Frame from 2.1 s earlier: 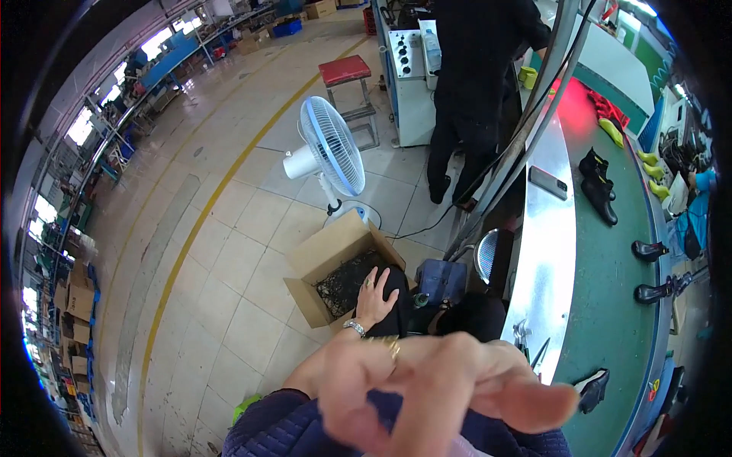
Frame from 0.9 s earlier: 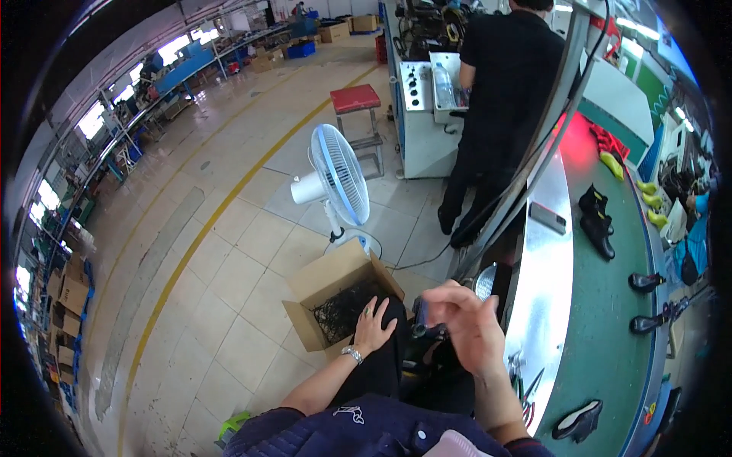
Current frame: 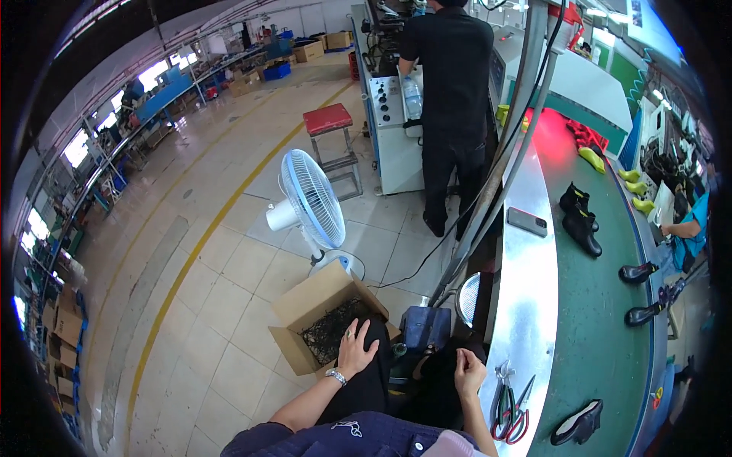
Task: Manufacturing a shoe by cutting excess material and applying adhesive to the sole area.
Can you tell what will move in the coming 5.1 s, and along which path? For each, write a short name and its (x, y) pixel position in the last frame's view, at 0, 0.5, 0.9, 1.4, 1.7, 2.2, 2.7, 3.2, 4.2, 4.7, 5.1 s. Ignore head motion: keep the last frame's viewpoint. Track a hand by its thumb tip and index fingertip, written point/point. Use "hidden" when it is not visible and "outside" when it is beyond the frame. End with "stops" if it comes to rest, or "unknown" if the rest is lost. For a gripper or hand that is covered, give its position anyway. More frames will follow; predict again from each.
black ankle boot: (581, 233) (581, 233) (581, 233) (581, 233) (581, 233) (581, 233) (581, 233) (581, 233) (584, 247) (518, 347) (433, 375)
right hand: (461, 353)/(461, 352) (461, 353)/(462, 352) (462, 352)/(463, 351) (461, 353)/(462, 352) (462, 353)/(462, 351) (460, 354)/(461, 353) (488, 332)/(486, 330) (555, 260)/(554, 259) (588, 251)/(590, 250) (549, 320)/(546, 318) (491, 361)/(497, 346)

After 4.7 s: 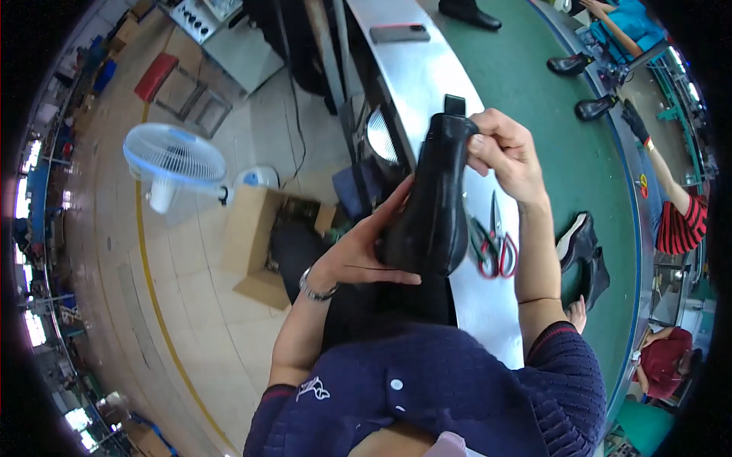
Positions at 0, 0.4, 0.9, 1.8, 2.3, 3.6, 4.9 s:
black ankle boot: (432, 200) (362, 262) (319, 292) (337, 278) (341, 278) (342, 275) (334, 279)
green-handled lasting pliers: (480, 238) (480, 238) (465, 217) (350, 250) (353, 251) (329, 233) (446, 215)
left hand: (411, 277)/(397, 175) (371, 313)/(337, 241) (304, 283)/(308, 268) (316, 228)/(317, 213) (318, 233)/(318, 216) (315, 228)/(317, 211) (267, 247)/(282, 220)
right hand: (468, 137)/(461, 134) (426, 209)/(425, 187) (468, 229)/(474, 211) (343, 256)/(342, 229) (354, 259)/(345, 227) (348, 243)/(318, 209) (497, 261)/(499, 257)

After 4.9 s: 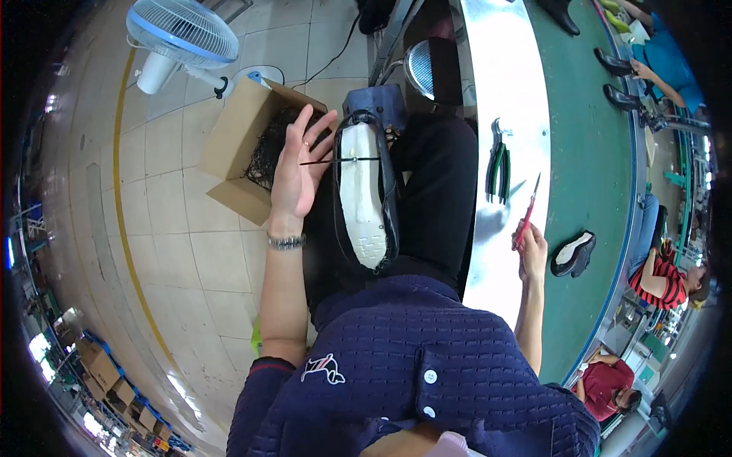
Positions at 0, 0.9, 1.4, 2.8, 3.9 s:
black ankle boot: (364, 192) (367, 192) (372, 191) (422, 113) (418, 132)
green-handled lasting pliers: (498, 160) (498, 160) (498, 160) (511, 161) (489, 143)
red-handled scissors: (526, 219) (401, 238) (406, 236) (517, 221) (517, 221)
left hand: (293, 131)/(311, 107) (349, 164)/(344, 167) (316, 179)/(312, 178) (432, 92)/(416, 88) (422, 159)/(430, 113)
right hand: (519, 224)/(518, 222) (408, 238)/(408, 274) (395, 237)/(389, 274) (500, 150)/(495, 142) (479, 158)/(476, 117)

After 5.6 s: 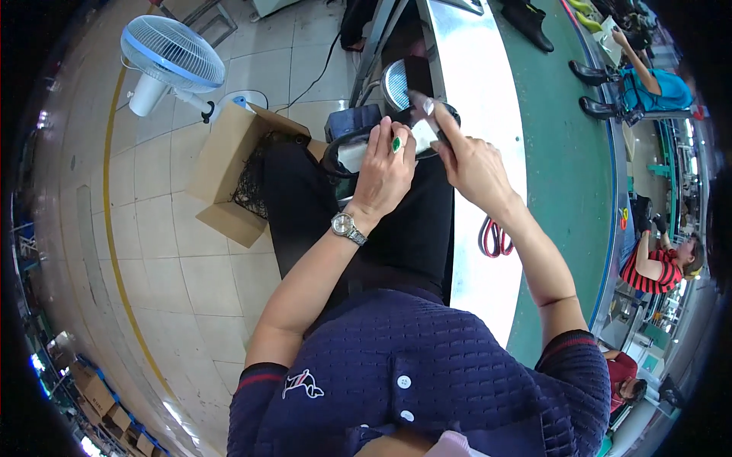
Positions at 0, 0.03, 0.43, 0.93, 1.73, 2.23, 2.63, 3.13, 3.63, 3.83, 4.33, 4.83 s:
black ankle boot: (391, 146) (390, 146) (395, 145) (398, 148) (396, 138) (388, 140) (393, 140) (353, 205) (351, 205) (352, 205) (363, 202) (352, 211)
green-handled lasting pliers: (435, 120) (434, 117) (436, 171) (436, 177) (410, 145) (394, 127) (385, 140) (422, 194) (368, 216) (356, 219) (375, 215) (344, 151)
left hand: (411, 160)/(407, 128) (411, 160)/(407, 129) (386, 133)/(384, 104) (384, 169)/(387, 128) (393, 164)/(390, 131) (368, 172)/(362, 132) (368, 172)/(354, 123) (358, 223)/(315, 183) (331, 224)/(326, 217) (339, 229)/(327, 217) (340, 185)/(346, 164) (342, 186)/(338, 159)
right hand: (439, 143)/(437, 104) (438, 142)/(438, 102) (432, 175)/(419, 152) (434, 186)/(424, 151) (421, 154)/(417, 107) (403, 155)/(400, 107) (396, 161)/(387, 116) (427, 221)/(421, 171) (388, 234)/(364, 199) (390, 237)/(354, 206) (399, 234)/(360, 201) (363, 170)/(325, 136)

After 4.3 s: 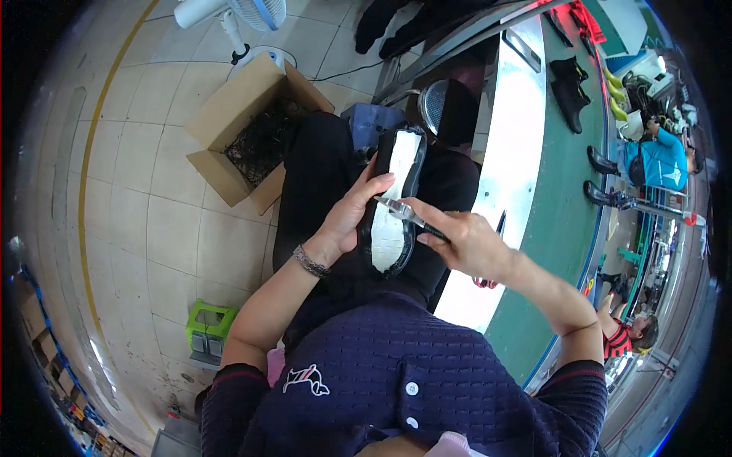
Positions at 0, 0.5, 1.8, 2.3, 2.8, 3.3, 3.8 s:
green-handled lasting pliers: (414, 217) (413, 146) (395, 194) (383, 207) (384, 217) (379, 247) (387, 253)
left hand: (386, 176)/(385, 157) (390, 178)/(380, 150) (372, 201)/(374, 165) (381, 214)/(368, 171) (371, 216)/(363, 179) (383, 264)/(365, 180) (383, 276)/(362, 185)
right hand: (428, 241)/(406, 199) (420, 170)/(404, 124) (409, 214)/(391, 172) (401, 223)/(378, 176) (405, 238)/(380, 193) (408, 257)/(364, 235) (409, 265)/(374, 239)

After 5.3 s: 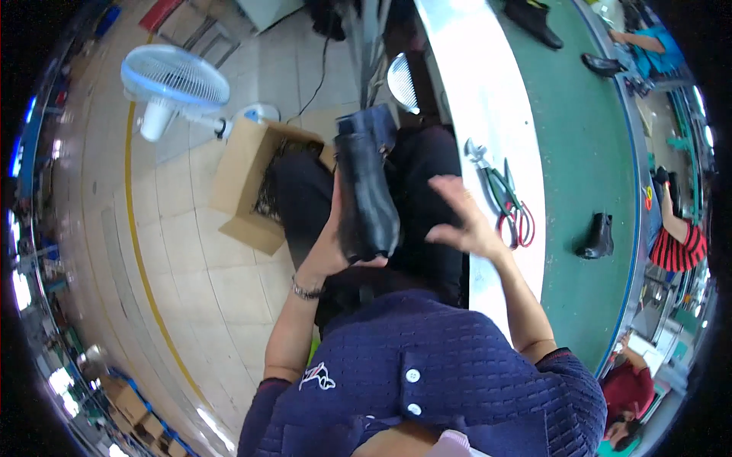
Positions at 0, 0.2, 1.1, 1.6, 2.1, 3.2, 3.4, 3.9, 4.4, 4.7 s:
black ankle boot: (366, 192) (361, 186) (574, 177) (580, 181) stops
black ankle boot: (533, 21) (533, 21) (533, 21) (533, 23) (541, 43) (313, 193) (310, 229) (350, 214) stops
green-handled lasting pliers: (493, 179) (493, 179) (493, 179) (493, 179) (493, 179) (485, 173) (484, 172) (432, 178) (366, 182) (367, 176)
left hand: (382, 264)/(346, 176) (377, 247)/(375, 190) (299, 174)/(270, 162) (305, 170)/(272, 158) (310, 169)/(279, 157) (326, 249)/(292, 190) (294, 227)/(295, 212) (343, 189)/(340, 175) (328, 157)/(325, 140) (323, 156)/(323, 140)
right hand: (435, 235)/(437, 186) (403, 265)/(397, 222) (556, 182)/(562, 199) (512, 16)/(529, 12) (538, 34)/(540, 37) (483, 177)/(495, 161) (483, 190)/(495, 166) (433, 191)/(425, 166) (368, 186)/(371, 153) (376, 190)/(373, 152)

